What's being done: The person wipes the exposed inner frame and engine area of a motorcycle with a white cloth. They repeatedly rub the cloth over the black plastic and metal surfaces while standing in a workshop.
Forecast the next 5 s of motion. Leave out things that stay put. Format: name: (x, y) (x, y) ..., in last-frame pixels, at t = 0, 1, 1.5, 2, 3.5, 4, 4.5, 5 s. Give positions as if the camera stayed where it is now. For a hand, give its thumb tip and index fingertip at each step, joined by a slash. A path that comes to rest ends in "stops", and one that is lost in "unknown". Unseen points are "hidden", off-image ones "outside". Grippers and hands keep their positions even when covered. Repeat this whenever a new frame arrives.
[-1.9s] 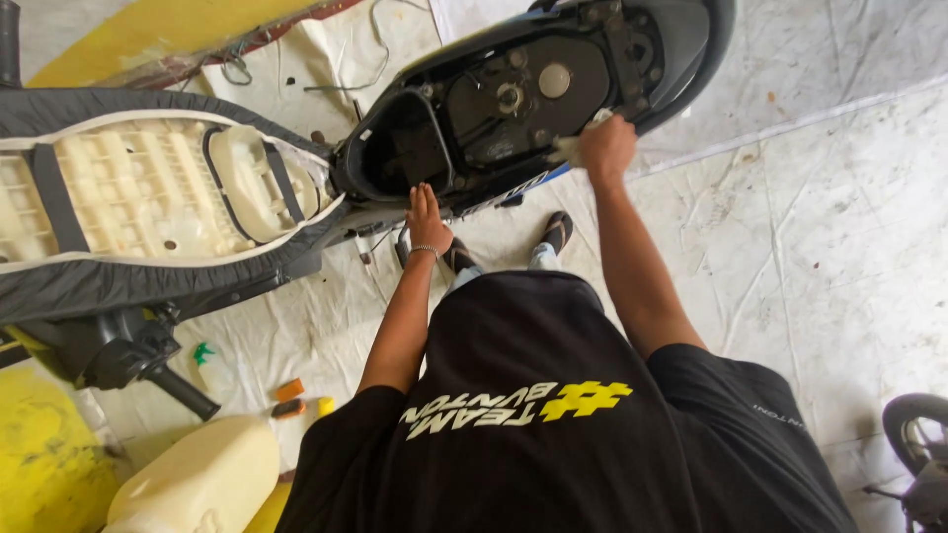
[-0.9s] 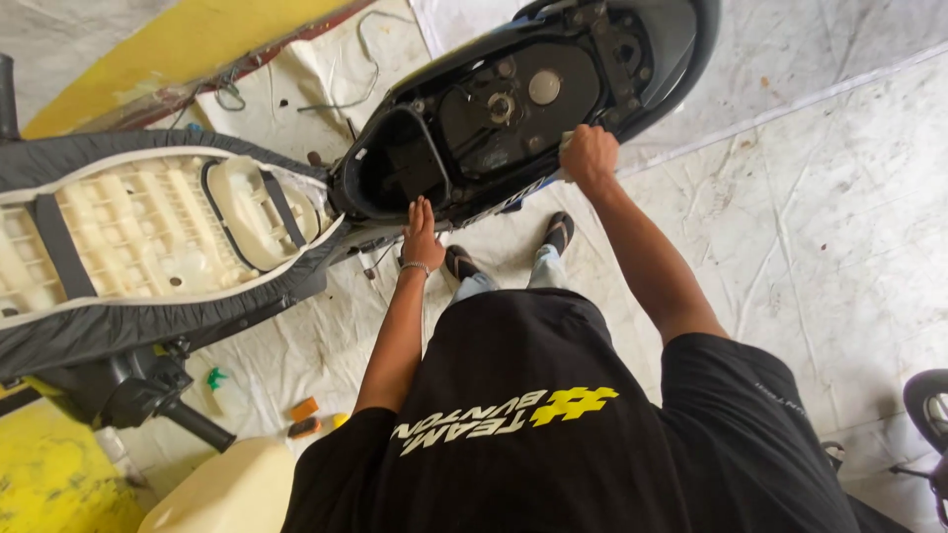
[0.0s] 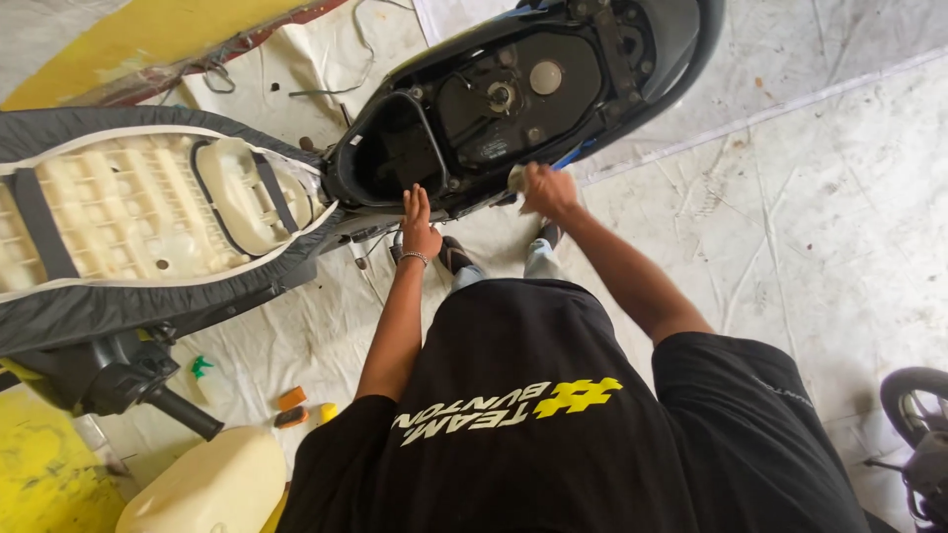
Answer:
white cleaning cloth: (520, 184) (515, 170) (438, 204) (549, 145) (474, 184) (478, 185) (547, 153) (466, 182)
right hand: (525, 189)/(534, 165) (526, 178)/(532, 159) (439, 224)/(439, 206) (535, 163)/(546, 156) (482, 192)/(488, 182) (466, 201)/(474, 190) (532, 177)/(554, 153) (450, 211)/(452, 195)

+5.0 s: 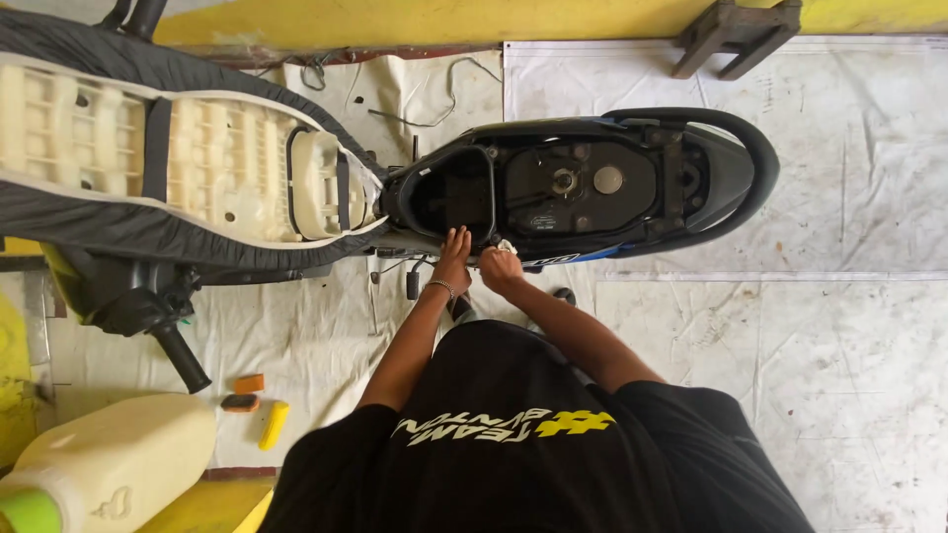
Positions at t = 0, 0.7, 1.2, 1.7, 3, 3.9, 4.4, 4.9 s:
white cleaning cloth: (505, 249) (578, 292) (530, 279) (551, 277) (538, 271) (524, 264) (586, 219) (581, 227)
right hand: (482, 269)/(488, 256) (595, 278)/(590, 278) (516, 243)/(514, 244) (562, 270)/(554, 263) (562, 257)/(556, 253) (548, 251)/(549, 251) (604, 220)/(593, 214) (550, 246)/(582, 230)

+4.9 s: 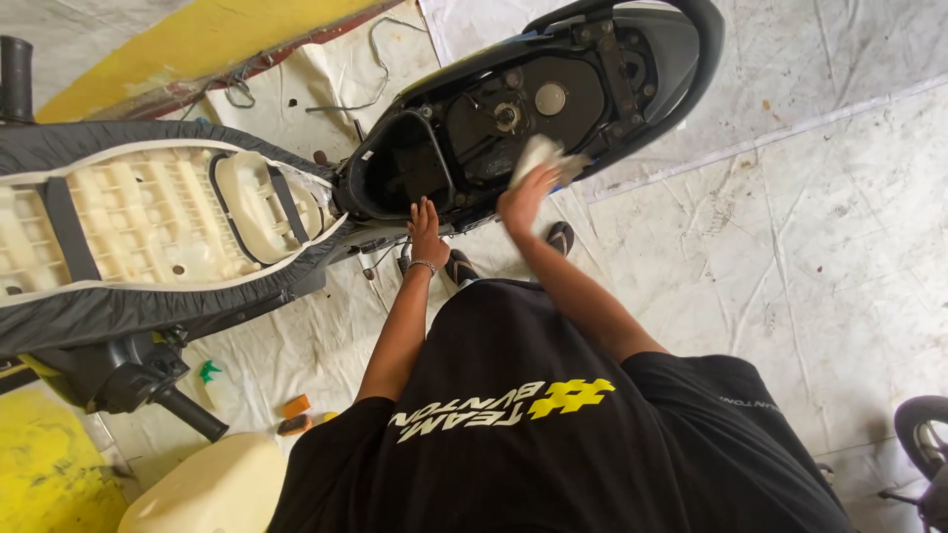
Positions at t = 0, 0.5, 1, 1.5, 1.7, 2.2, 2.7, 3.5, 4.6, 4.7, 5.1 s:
white cleaning cloth: (542, 158) (526, 177) (546, 147) (507, 185) (635, 95) (450, 212) (532, 158) (447, 200) (523, 178) (495, 198) (484, 198)
right hand: (517, 189)/(544, 161) (545, 158)/(533, 152) (519, 180)/(538, 159) (523, 161)/(518, 158) (604, 122)/(635, 102) (453, 233)/(450, 208) (556, 166)/(548, 159) (450, 238)/(447, 223) (495, 194)/(499, 184) (465, 212)/(466, 196) (505, 198)/(486, 191)

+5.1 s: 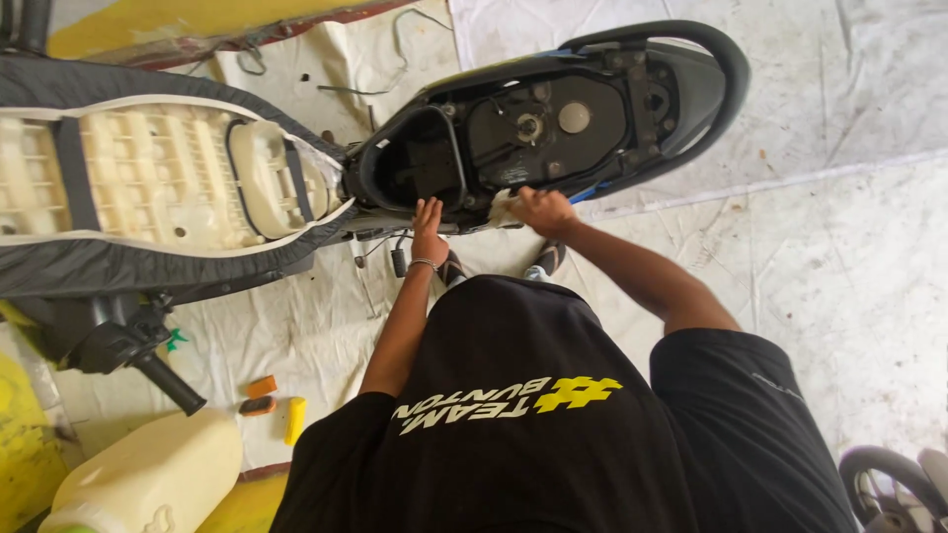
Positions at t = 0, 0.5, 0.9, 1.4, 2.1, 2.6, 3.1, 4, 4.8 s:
white cleaning cloth: (504, 209) (620, 143) (471, 224) (591, 215) (459, 246) (572, 218) (455, 232) (460, 232) (484, 228)
right hand: (524, 211)/(507, 202) (590, 169)/(597, 166) (485, 235)/(479, 217) (608, 221)/(602, 219) (470, 222)/(467, 223) (588, 204)/(593, 192) (474, 208)/(462, 206) (477, 206)/(469, 204) (504, 205)/(505, 198)

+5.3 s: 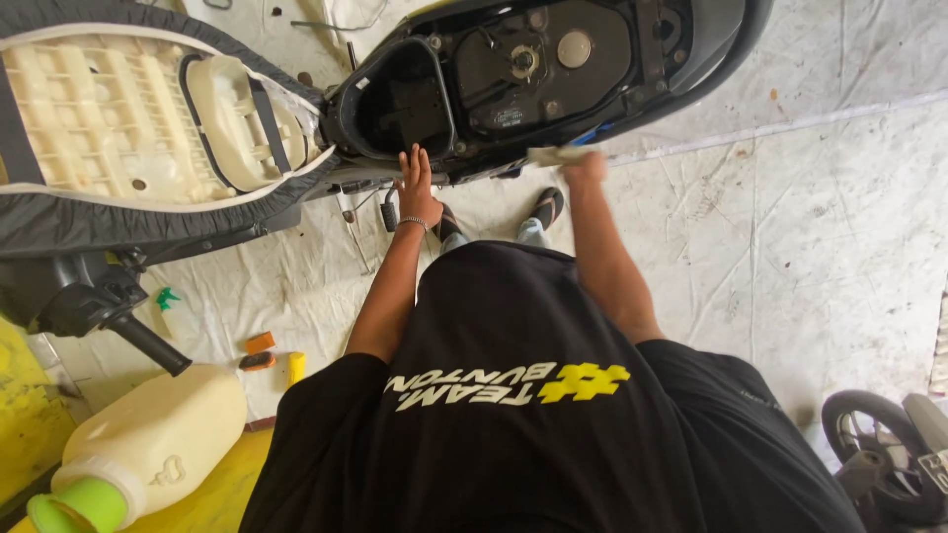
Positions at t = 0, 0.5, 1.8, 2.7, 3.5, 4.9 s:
white cleaning cloth: (557, 155) (488, 192) (565, 155) (591, 110) (567, 112) (640, 61)
right hand: (588, 133)/(578, 130) (532, 142)/(522, 145) (584, 136)/(576, 135) (573, 124)/(583, 113) (589, 133)/(543, 135) (639, 82)/(641, 59)

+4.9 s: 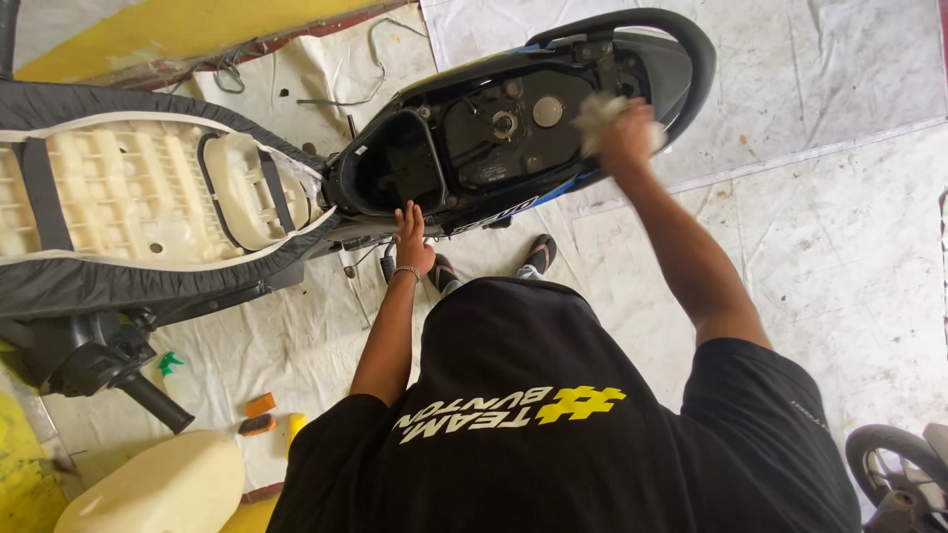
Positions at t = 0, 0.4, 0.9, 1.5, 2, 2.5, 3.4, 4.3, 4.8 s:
white cleaning cloth: (604, 121) (594, 165) (460, 196) (650, 97) (583, 168) (488, 200) (514, 197) (599, 147) (469, 202)
left hand: (424, 242)/(419, 200) (427, 237)/(416, 197) (422, 239)/(423, 201) (423, 241)/(425, 197) (422, 243)/(420, 199) (425, 245)/(427, 202) (423, 245)/(420, 198) (443, 242)/(414, 197) (420, 247)/(428, 200)
right hand: (605, 140)/(605, 119) (548, 175)/(565, 161) (465, 227)/(450, 220) (628, 123)/(637, 100) (532, 190)/(546, 175) (505, 211)/(487, 195) (478, 226)/(485, 219) (562, 169)/(578, 156) (471, 231)/(473, 230)

